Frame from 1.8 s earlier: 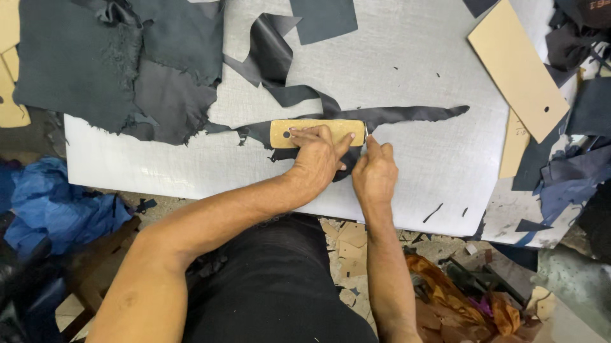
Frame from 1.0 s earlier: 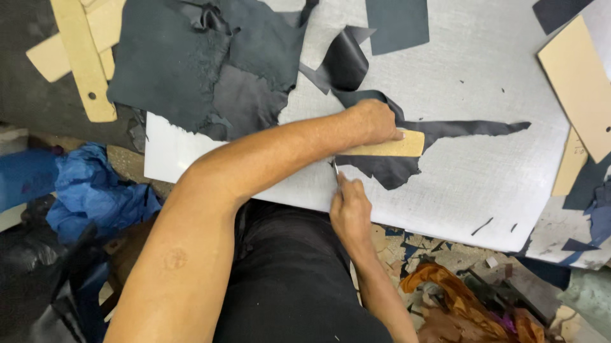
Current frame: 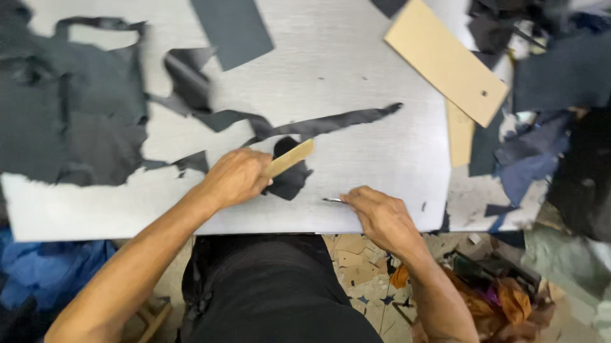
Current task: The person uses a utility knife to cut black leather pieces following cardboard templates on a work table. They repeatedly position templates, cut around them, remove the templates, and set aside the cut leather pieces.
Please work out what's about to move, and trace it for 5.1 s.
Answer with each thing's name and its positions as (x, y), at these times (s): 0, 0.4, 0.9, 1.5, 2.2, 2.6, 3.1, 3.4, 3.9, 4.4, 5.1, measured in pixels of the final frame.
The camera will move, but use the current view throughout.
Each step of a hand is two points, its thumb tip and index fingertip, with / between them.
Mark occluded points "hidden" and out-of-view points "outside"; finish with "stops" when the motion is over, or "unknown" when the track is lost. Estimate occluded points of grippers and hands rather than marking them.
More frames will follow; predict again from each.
utility knife: (333, 200) (312, 168) (285, 127) (390, 160) (398, 138) (390, 143) (440, 159) (373, 161) (450, 143) (478, 99) (437, 154)
tan rounded cardboard template with hole: (284, 161) (476, 132) (503, 84) stops
large ragged black leather piece: (72, 110) (72, 110) (54, 111) (84, 111) (142, 138) (130, 130) (124, 133) (133, 135) (132, 132) (130, 133) (139, 133)
small triangular black leather scrap: (273, 179) (273, 179) (273, 179) (273, 179) (286, 175) (286, 182) stops
thin black leather strip: (344, 120) (344, 120) (350, 116) (397, 133) (403, 115) (401, 118) (401, 134) (400, 130) (415, 132) (426, 120) (430, 117)
left hand: (267, 180)/(263, 172) (420, 156)/(421, 120) (195, 71)/(170, 61) (260, 88)/(250, 80) (307, 201)/(296, 197) (254, 115)/(241, 105) (274, 128)/(273, 127) (346, 144)/(351, 145) (359, 155)/(377, 152) (360, 162)/(373, 151) (358, 142)/(372, 122)
right hand: (363, 207)/(348, 195) (480, 147)/(490, 142) (295, 134)/(297, 111) (392, 174)/(395, 168) (390, 142)/(397, 148) (381, 142)/(390, 147) (426, 162)/(443, 154) (374, 167)/(390, 160) (436, 143)/(450, 140) (490, 118)/(498, 101) (428, 163)/(438, 152)

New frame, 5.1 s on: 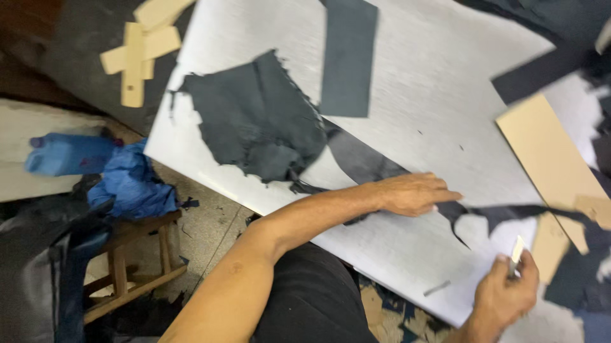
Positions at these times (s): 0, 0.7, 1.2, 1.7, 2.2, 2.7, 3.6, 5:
utility knife: (516, 257) (393, 227) (410, 259) (452, 230) (454, 227) (398, 213) (432, 224) (485, 306)
yellow rounded cardboard template with hole: (133, 65) (139, 62) (401, 168) (426, 190) (422, 191) (422, 193) (427, 195) (428, 92)
thin black leather strip: (520, 212) (520, 212) (520, 212) (520, 212) (520, 212) (520, 212) (520, 212) (454, 268)
left hand: (433, 207)/(456, 195) (157, 82)/(128, 65) (393, 182)/(412, 171) (418, 240)/(435, 200) (425, 228)/(446, 212) (417, 187)/(422, 186) (407, 187)/(427, 196) (428, 308)/(434, 311)
right hand: (502, 262)/(518, 256) (392, 228)/(401, 216) (407, 271)/(416, 259) (444, 239)/(459, 228) (445, 235)/(459, 224) (389, 222)/(400, 209) (432, 239)/(429, 221) (462, 296)/(470, 297)

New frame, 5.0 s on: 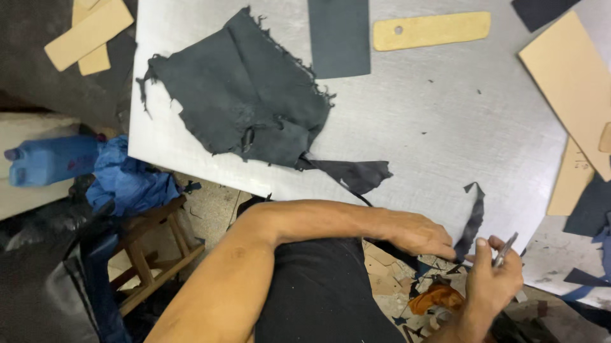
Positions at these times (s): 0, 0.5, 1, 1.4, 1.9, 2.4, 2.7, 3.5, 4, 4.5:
utility knife: (504, 251) (342, 160) (416, 237) (362, 226) (277, 35) (271, 121) (327, 132) (472, 163) (471, 166) (426, 133)
large ragged black leather piece: (243, 95) (242, 92) (220, 72) (196, 71) (227, 68) (180, 51) (171, 137) (263, 122) (266, 120) (262, 129)
thin black leather strip: (473, 221) (459, 220) (459, 220) (459, 220) (459, 220) (459, 220) (459, 220) hidden hidden hidden
left hand: (448, 263)/(453, 263) (280, 134)/(274, 126) (137, 49)/(142, 46) (29, 99)/(44, 93) (246, 142)/(260, 123) (175, 101)/(172, 91) (119, 209)/(123, 192) (311, 117)/(302, 115) (366, 166)/(362, 116) (425, 219)/(437, 183)
right hand: (480, 244)/(488, 243) (335, 160)/(340, 163) (414, 250)/(424, 248) (369, 226)/(369, 222) (293, 38)/(280, 30) (264, 122)/(258, 109) (337, 247)/(321, 235) (452, 166)/(462, 168) (454, 166)/(464, 166) (424, 143)/(436, 145)

